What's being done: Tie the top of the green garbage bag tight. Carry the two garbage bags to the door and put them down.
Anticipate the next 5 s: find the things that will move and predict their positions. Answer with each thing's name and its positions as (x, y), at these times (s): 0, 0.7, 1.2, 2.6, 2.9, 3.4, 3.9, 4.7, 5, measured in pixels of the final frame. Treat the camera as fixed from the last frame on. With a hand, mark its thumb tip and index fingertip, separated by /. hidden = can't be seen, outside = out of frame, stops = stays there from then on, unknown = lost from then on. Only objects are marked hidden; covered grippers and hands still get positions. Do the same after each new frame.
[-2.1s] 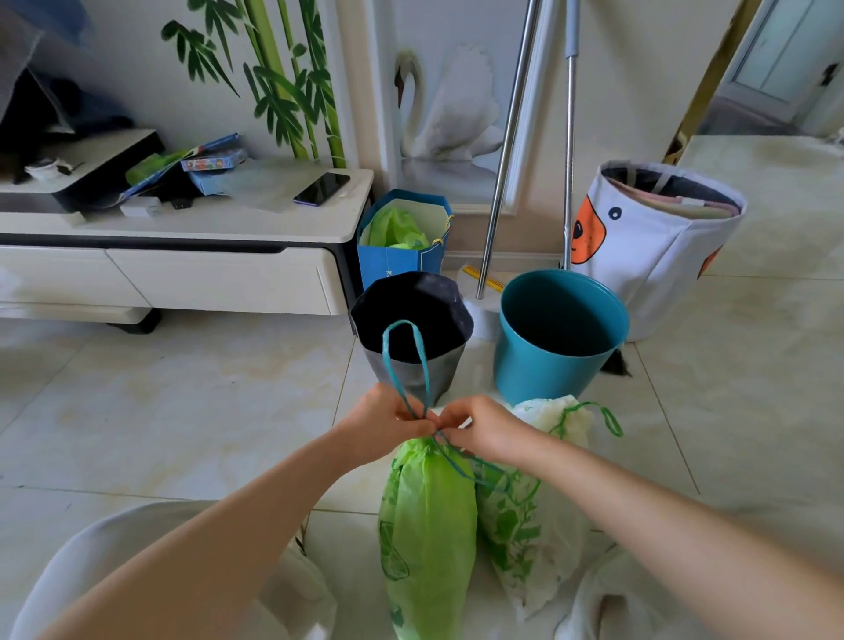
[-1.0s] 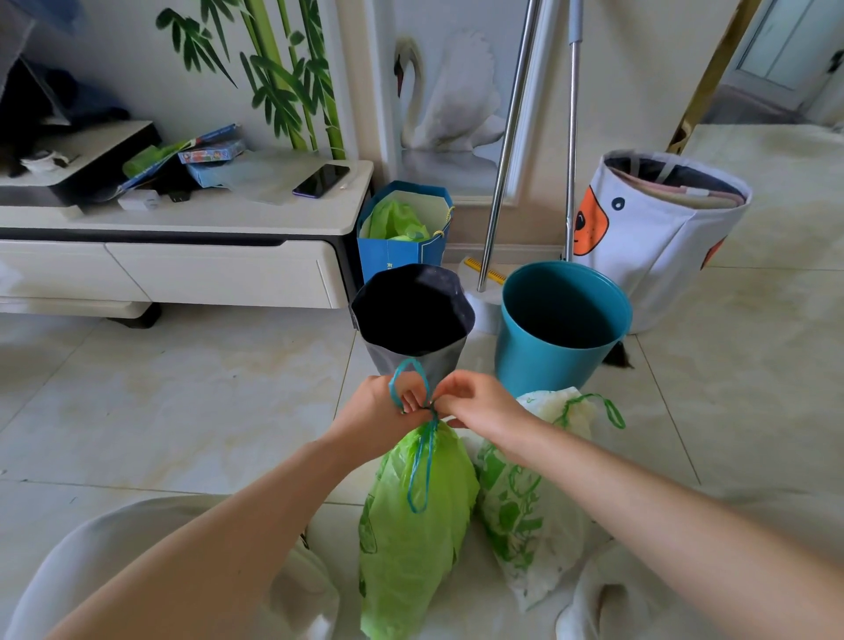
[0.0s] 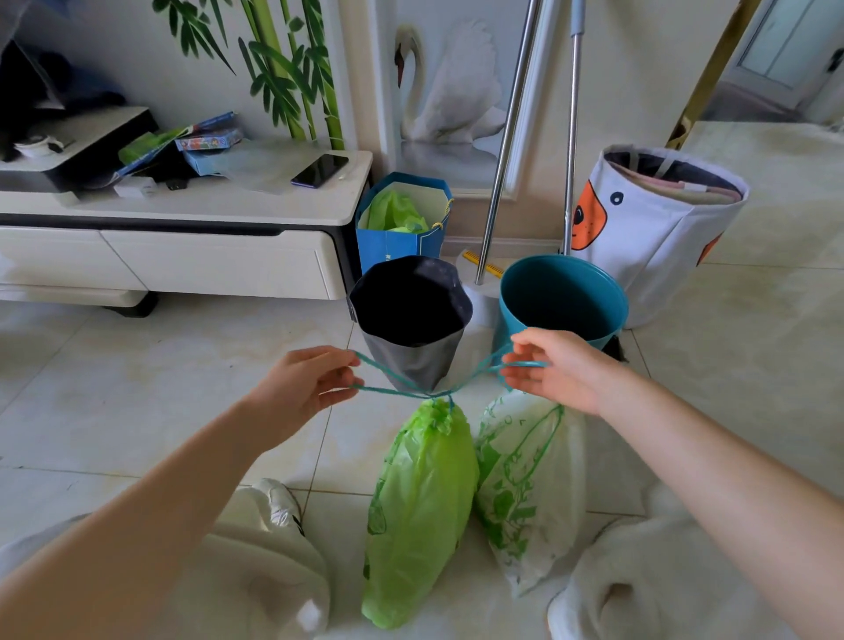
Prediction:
green garbage bag: (421, 508) (413, 518) (409, 516) (432, 472) (431, 471) (431, 476) (428, 479) stops
white leaf-print garbage bag: (530, 488) (530, 488) (530, 488) (532, 477) (531, 478) (533, 477) (527, 482) (536, 490) (568, 493)
left hand: (350, 358)/(359, 365) (312, 380)/(315, 387) (434, 344)/(435, 357) (443, 315)/(456, 304) (436, 318)/(449, 305) (446, 323)/(458, 308) (444, 328)/(456, 312) (436, 331)/(441, 345) (427, 288)/(433, 306)
right hand: (512, 342)/(519, 351) (535, 350)/(535, 355) (450, 324)/(432, 339) (593, 375)/(586, 398) (587, 371)/(587, 372) (565, 351)/(565, 349) (567, 436)/(535, 442) (547, 382)/(560, 398) (597, 280)/(605, 305)

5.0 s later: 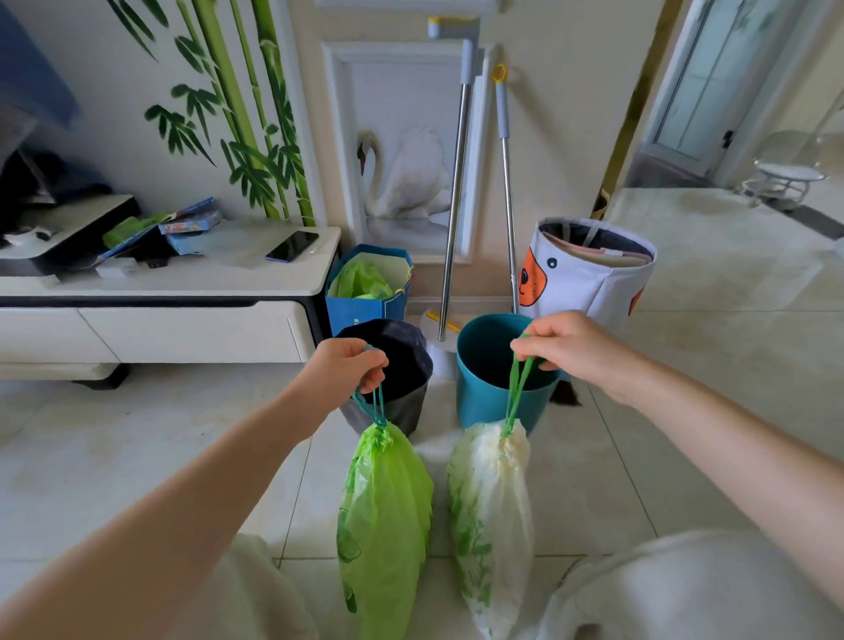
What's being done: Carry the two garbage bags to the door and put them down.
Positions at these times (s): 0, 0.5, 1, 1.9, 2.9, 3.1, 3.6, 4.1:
green garbage bag: (385, 528) (388, 443) (400, 340) (396, 292) outside outside outside hidden
white leaf-print garbage bag: (492, 521) (499, 403) (535, 294) (501, 250) outside outside outside hidden
left hand: (380, 356)/(385, 371) (383, 192)/(388, 208) (362, 25)/(370, 33) (394, 40)/(409, 47) outside outside outside unknown
right hand: (511, 345)/(519, 364) (553, 173)/(553, 187) (576, 16)/(570, 31) (535, 11)/(533, 30) outside outside outside unknown

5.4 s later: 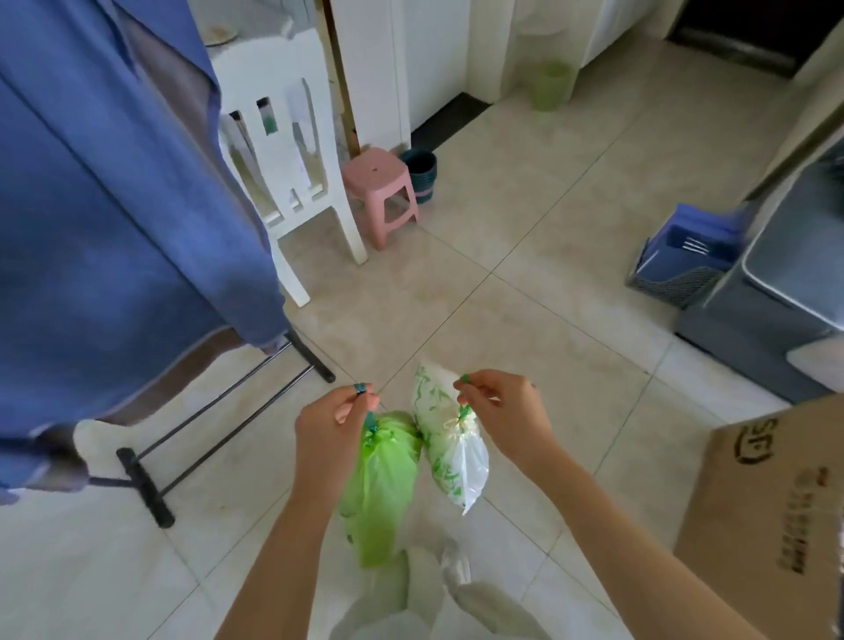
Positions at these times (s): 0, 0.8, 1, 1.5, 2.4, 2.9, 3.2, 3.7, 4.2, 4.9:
green garbage bag: (380, 486) (549, 151) (586, 116) (659, 44) outside outside outside outside outside outside
white leaf-print garbage bag: (451, 438) (604, 148) (641, 116) (709, 51) outside outside outside outside outside outside
left hand: (366, 395)/(379, 395) (565, 114)/(571, 117) (599, 78)/(608, 75) (667, 15)/(677, 7) outside outside outside outside outside outside
right hand: (463, 386)/(452, 391) (647, 115)/(639, 126) (677, 80)/(670, 96) (737, 19)/(726, 23) outside outside outside outside outside outside

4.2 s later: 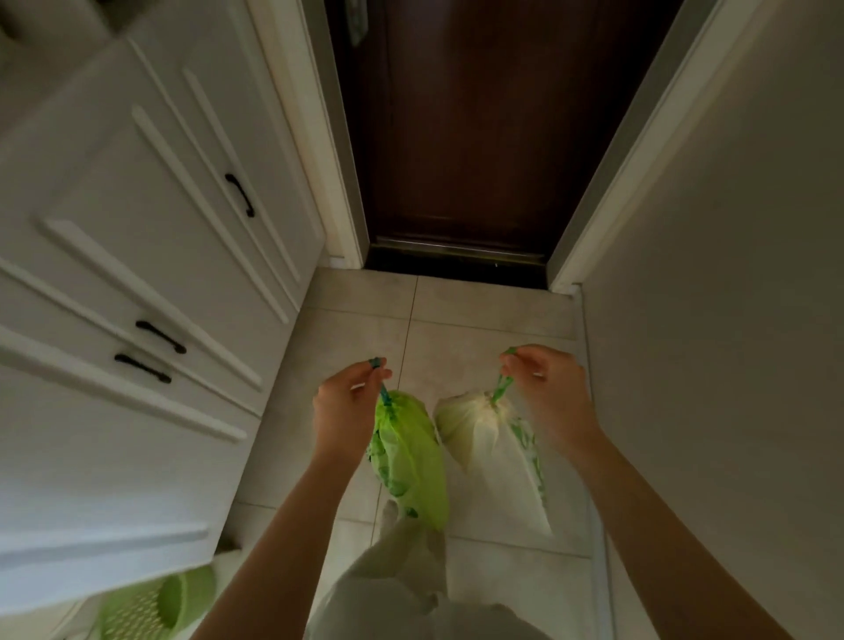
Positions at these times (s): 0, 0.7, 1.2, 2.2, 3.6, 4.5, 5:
green garbage bag: (409, 457) (412, 224) (395, 159) (351, 193) (326, 199) (347, 195) (350, 202)
white leaf-print garbage bag: (494, 451) (475, 210) (455, 133) (388, 168) (376, 173) (377, 166) (376, 178)
left hand: (377, 371)/(384, 361) (390, 176)/(395, 182) (361, 134)/(365, 133) (349, 203)/(349, 203) (334, 179)/(334, 178) (342, 192)/(339, 195) (331, 195)/(329, 191)
right hand: (507, 358)/(499, 362) (479, 159)/(475, 166) (451, 99)/(452, 107) (397, 161)/(396, 166) (366, 146)/(365, 145) (357, 162)/(357, 163) (362, 160)/(362, 159)

